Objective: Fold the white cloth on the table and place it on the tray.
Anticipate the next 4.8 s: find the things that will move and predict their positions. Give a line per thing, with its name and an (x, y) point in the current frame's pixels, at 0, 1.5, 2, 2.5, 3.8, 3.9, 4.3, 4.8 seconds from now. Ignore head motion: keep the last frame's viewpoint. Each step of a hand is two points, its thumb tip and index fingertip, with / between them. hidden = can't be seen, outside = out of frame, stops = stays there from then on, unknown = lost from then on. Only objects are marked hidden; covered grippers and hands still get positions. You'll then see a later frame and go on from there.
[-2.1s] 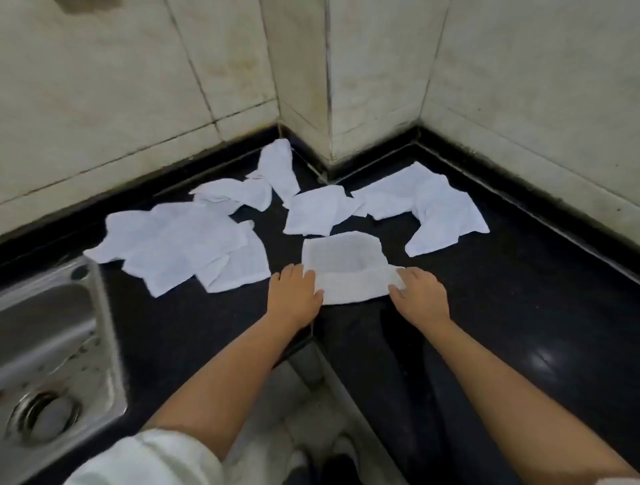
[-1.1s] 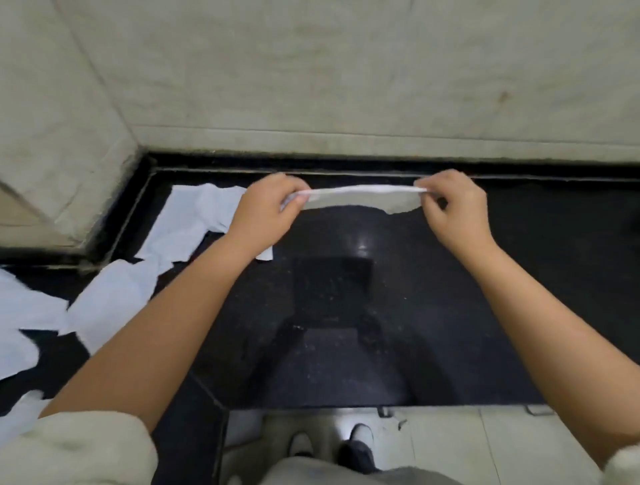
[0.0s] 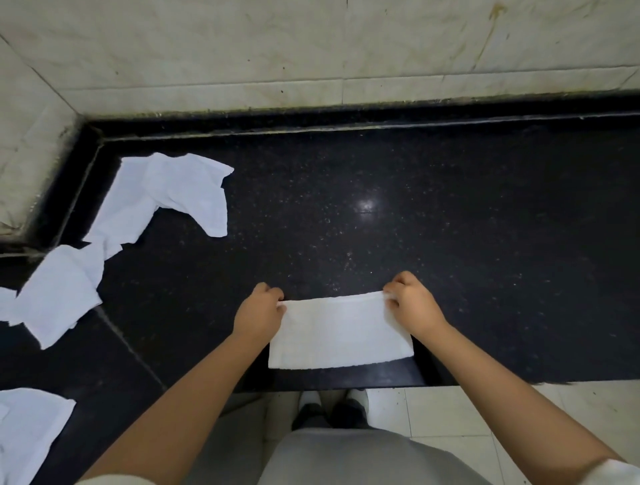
white cloth: (340, 331) (342, 286) (314, 286) (299, 284) (389, 296) (466, 315) outside outside
left hand: (280, 298)/(280, 293) (309, 285)/(292, 256) (292, 286)/(278, 258) (230, 315)/(224, 297) (363, 305)/(365, 302) (430, 305)/(430, 298) outside outside
right hand: (394, 294)/(385, 289) (399, 297)/(413, 298) (351, 275)/(351, 283) (300, 330)/(294, 327) (426, 314)/(409, 301) (487, 324)/(473, 311) outside outside

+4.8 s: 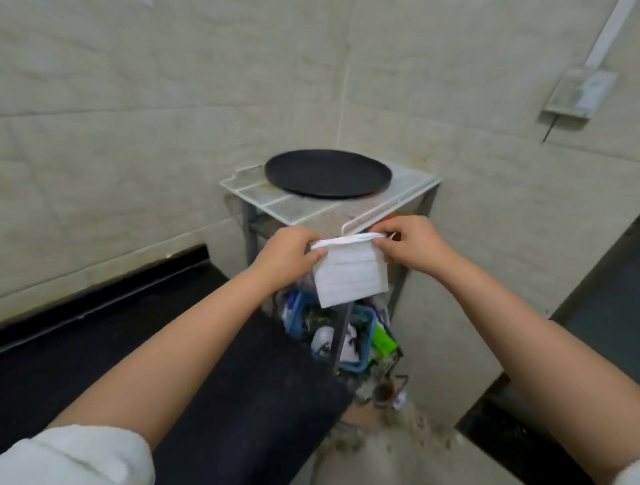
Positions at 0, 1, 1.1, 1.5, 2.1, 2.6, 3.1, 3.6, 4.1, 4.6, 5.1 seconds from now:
white cloth: (350, 269) (338, 161) (340, 161) (356, 154) hidden hidden hidden hidden hidden hidden hidden
left hand: (324, 244)/(324, 240) (327, 177)/(320, 182) (329, 179)/(322, 182) (295, 176)/(280, 170) unknown
right hand: (375, 238)/(366, 238) (346, 173)/(343, 177) (348, 174)/(345, 178) (320, 163)/(305, 160) unknown

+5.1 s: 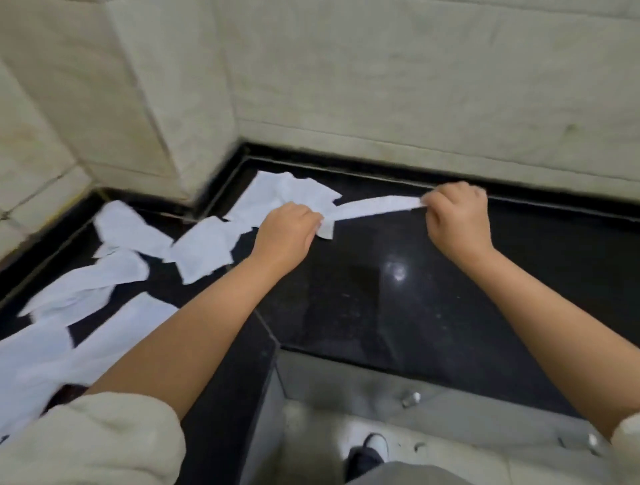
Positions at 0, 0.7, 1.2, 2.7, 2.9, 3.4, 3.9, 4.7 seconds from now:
white cloth: (368, 208) (404, 302) (398, 297) (401, 279) (402, 280) (382, 266) (371, 263) (370, 271)
left hand: (312, 221)/(310, 230) (352, 284)/(354, 286) (350, 267)/(348, 267) (382, 280)/(366, 259) (376, 283)/(365, 258) (351, 266)/(340, 247) (313, 275)/(301, 265) (369, 315)/(360, 302)
right hand: (438, 204)/(427, 204) (454, 297)/(447, 299) (447, 282)/(437, 282) (450, 302)/(454, 307) (449, 304)/(457, 311) (412, 261)/(415, 268) (360, 301)/(355, 285) (396, 297)/(386, 301)

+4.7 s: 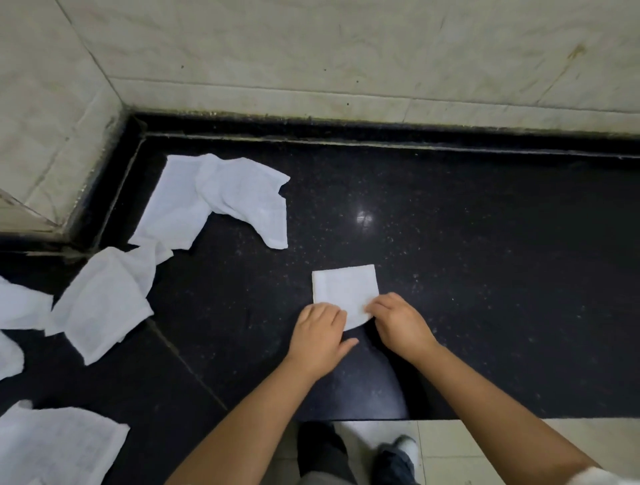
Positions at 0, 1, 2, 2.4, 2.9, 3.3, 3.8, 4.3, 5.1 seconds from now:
white cloth: (346, 294) outside outside outside outside outside hidden hidden hidden
left hand: (352, 346)/(338, 328) outside outside outside outside outside unknown
right hand: (383, 319)/(370, 322) outside outside outside outside outside unknown

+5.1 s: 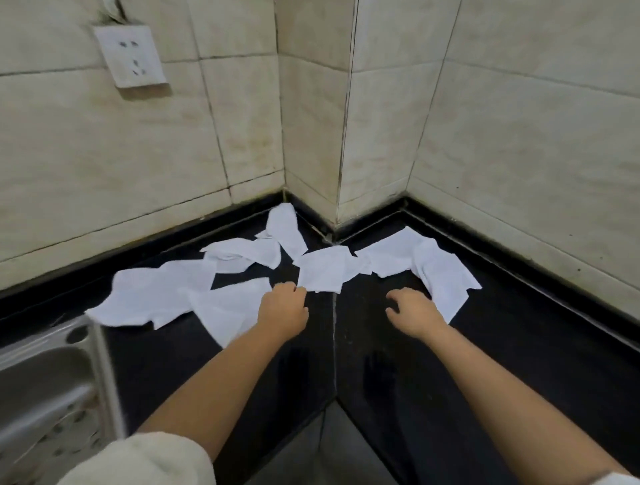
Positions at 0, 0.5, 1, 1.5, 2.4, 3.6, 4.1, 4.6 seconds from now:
white cloth: (328, 268) (326, 267) (351, 257) (511, 304) outside (638, 456) outside outside
left hand: (304, 301)/(300, 290) (304, 288)/(300, 286) (333, 239)/(332, 245) (497, 242)/(492, 251) (503, 436)/(497, 437) (554, 365)/(558, 367) (532, 453)/(515, 449) (539, 447)/(539, 405)
right hand: (388, 307)/(387, 293) (338, 290)/(337, 288) (377, 247)/(375, 254) (630, 331)/(618, 329) outside outside outside outside

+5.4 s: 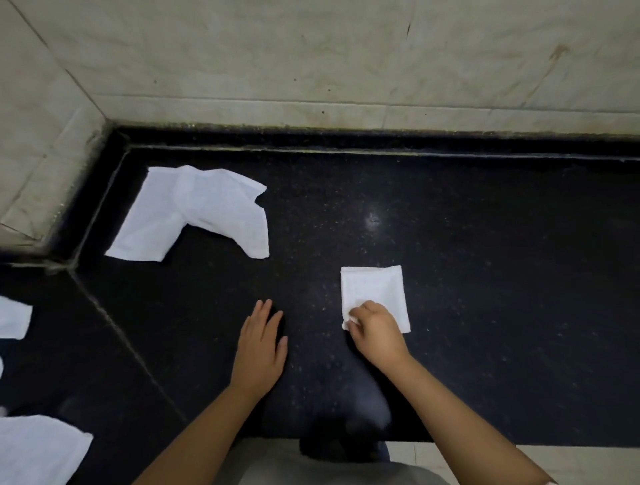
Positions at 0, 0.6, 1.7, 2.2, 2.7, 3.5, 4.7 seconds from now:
white cloth: (374, 295) (370, 298) (378, 300) outside outside outside outside
left hand: (283, 335)/(278, 319) (279, 319)/(274, 303) (358, 358)/(361, 329) outside outside outside outside
right hand: (351, 321)/(353, 322) (382, 293)/(377, 292) (412, 341)/(399, 338) outside outside outside outside

